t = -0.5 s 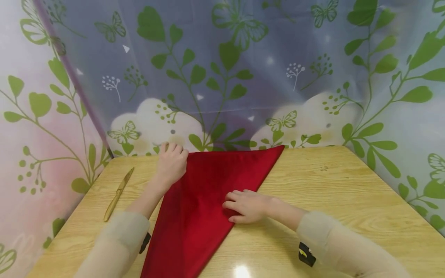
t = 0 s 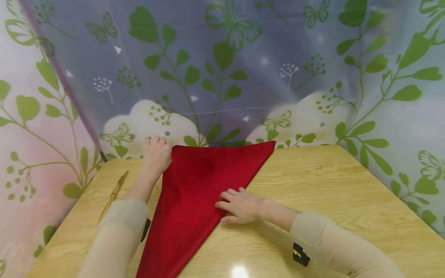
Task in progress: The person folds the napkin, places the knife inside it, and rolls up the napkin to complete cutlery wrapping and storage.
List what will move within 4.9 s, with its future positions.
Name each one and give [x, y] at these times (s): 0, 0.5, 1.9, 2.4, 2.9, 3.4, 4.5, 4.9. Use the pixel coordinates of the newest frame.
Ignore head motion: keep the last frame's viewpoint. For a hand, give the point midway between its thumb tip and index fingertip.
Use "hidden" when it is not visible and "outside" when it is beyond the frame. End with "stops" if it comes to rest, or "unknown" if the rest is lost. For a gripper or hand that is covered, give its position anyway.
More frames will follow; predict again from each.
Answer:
red cloth napkin: [198, 193] [194, 192] [200, 189] [197, 191] [198, 190] [197, 189] [205, 188] [207, 189]
left hand: [170, 150] [172, 146] [176, 154] [173, 160] [184, 190] [198, 225] [188, 229] [183, 232]
right hand: [219, 210] [213, 220] [210, 228] [213, 223] [220, 208] [235, 187] [247, 190] [252, 195]

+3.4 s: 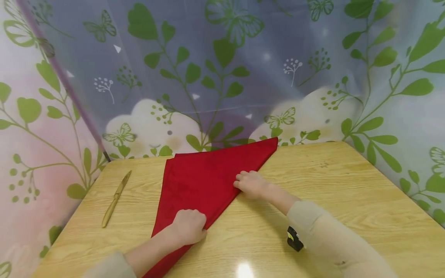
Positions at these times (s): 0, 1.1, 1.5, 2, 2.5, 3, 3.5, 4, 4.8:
red cloth napkin: [200, 188] [208, 188] [210, 189] [210, 188] [209, 188] [213, 186] [217, 186] [224, 191] [232, 192]
left hand: [202, 226] [192, 229] [187, 233] [169, 237] [164, 235] [164, 232] [162, 225] [155, 225] [156, 219]
right hand: [239, 187] [251, 189] [256, 194] [274, 182] [285, 178] [292, 180] [298, 186] [308, 198] [316, 208]

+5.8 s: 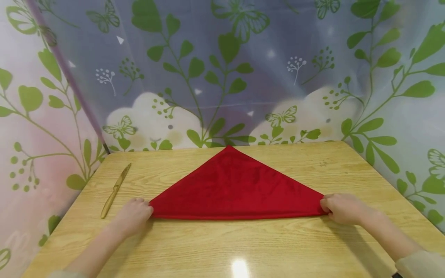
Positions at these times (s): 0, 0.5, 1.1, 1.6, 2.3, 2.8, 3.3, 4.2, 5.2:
gold table knife: [115, 189] [115, 189] [115, 189] [115, 189] [116, 190] [116, 190] [120, 191] [163, 180] [229, 202]
left hand: [151, 213] [150, 220] [150, 223] [126, 204] [118, 201] [117, 200] [120, 200] [156, 189] [210, 205]
right hand: [325, 210] [327, 207] [312, 207] [311, 206] [308, 204] [308, 204] [308, 205] [306, 202] [304, 202]

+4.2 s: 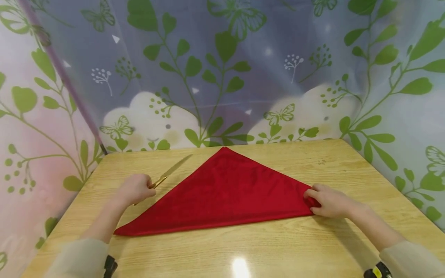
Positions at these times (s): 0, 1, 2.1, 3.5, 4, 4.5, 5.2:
gold table knife: [161, 181] [227, 202] [237, 212] stops
left hand: [154, 189] [208, 204] [222, 212] [223, 217] [221, 215] [164, 224] [137, 230]

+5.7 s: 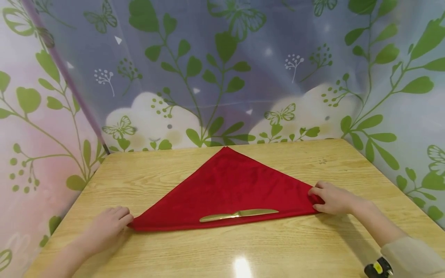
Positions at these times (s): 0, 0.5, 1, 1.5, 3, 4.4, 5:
red cloth napkin: [229, 191] [230, 191] [230, 190] [231, 190] [237, 185] [239, 189] [240, 189]
left hand: [134, 218] [143, 210] [179, 205] [193, 200] [233, 202] [212, 219] [212, 222]
right hand: [306, 199] [306, 198] [306, 198] [305, 198] [234, 211] [258, 206] [270, 208]

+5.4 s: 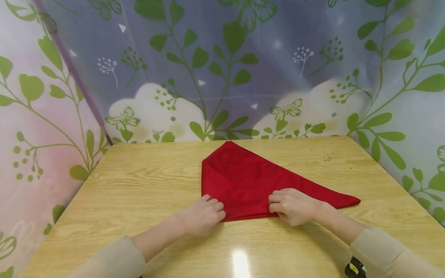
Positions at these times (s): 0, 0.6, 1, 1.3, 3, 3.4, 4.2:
right hand: [274, 208] [273, 208] [275, 204] [288, 193] [350, 200] [341, 196] [296, 185]

